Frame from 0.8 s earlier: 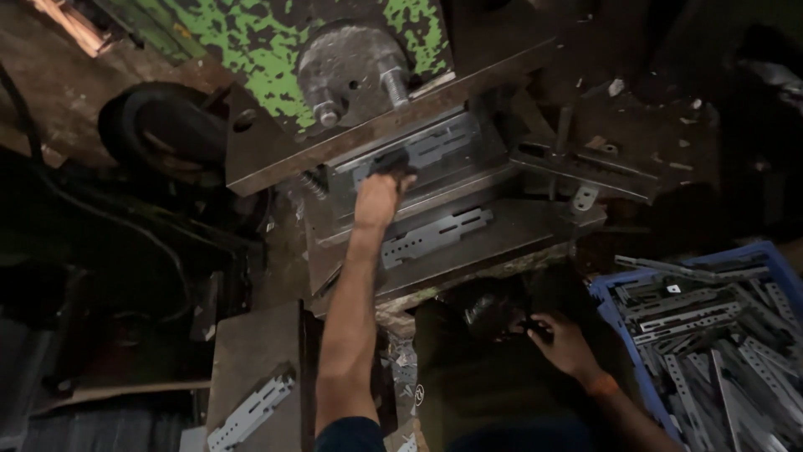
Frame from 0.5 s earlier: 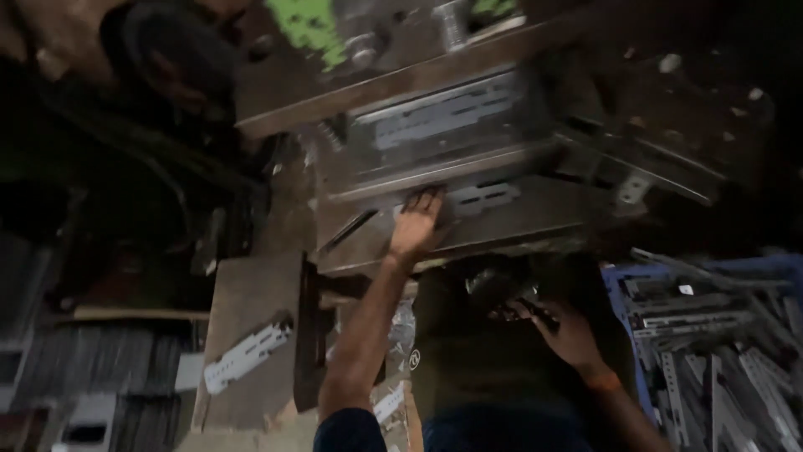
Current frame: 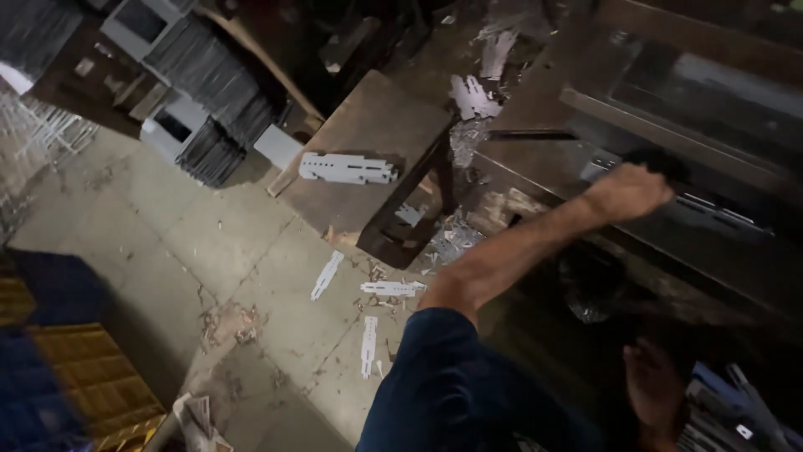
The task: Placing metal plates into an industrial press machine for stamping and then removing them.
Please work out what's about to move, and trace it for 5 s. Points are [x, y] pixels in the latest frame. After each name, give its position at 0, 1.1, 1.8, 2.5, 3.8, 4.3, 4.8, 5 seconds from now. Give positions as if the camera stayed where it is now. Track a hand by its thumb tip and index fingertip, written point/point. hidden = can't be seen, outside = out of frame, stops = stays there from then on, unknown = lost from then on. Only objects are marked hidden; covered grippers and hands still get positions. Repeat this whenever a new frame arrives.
slotted metal plate: hidden [734, 247] [666, 344] hidden [643, 359] [632, 350] [602, 338] [621, 353]
slotted metal plate: hidden [707, 68] [706, 96] [706, 96] hidden hidden hidden hidden
left hand: [658, 197]/[655, 198] [624, 115]/[650, 93] unknown
right hand: [634, 342]/[647, 342] [737, 270]/[761, 266] [646, 339]/[626, 342] [689, 227]/[708, 208] [633, 377]/[628, 351] [625, 380]/[640, 343] [605, 339]/[607, 327] [630, 352]/[635, 345]

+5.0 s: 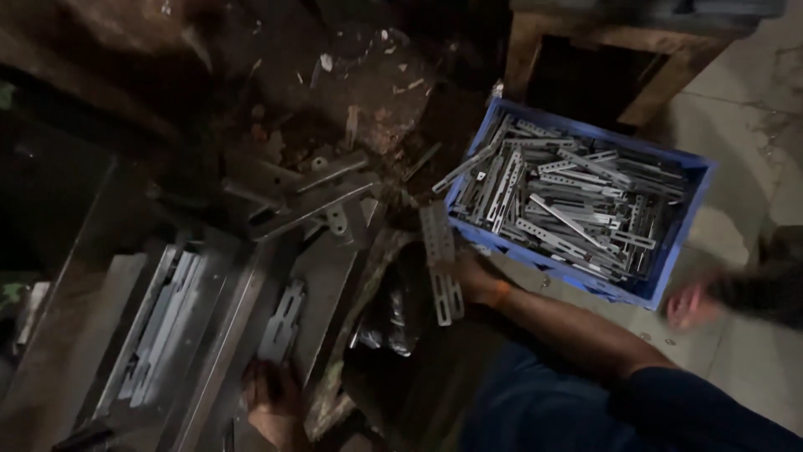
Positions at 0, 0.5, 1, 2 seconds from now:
slotted metal plate: [442, 262] [519, 196] hidden hidden
left hand: [282, 363]/[267, 363] [276, 372]/[258, 371] [279, 367]/[259, 367] [225, 320]/[211, 320]
right hand: [437, 268]/[431, 257] [520, 209]/[526, 197] [507, 238]/[503, 215] [367, 214]/[368, 215]

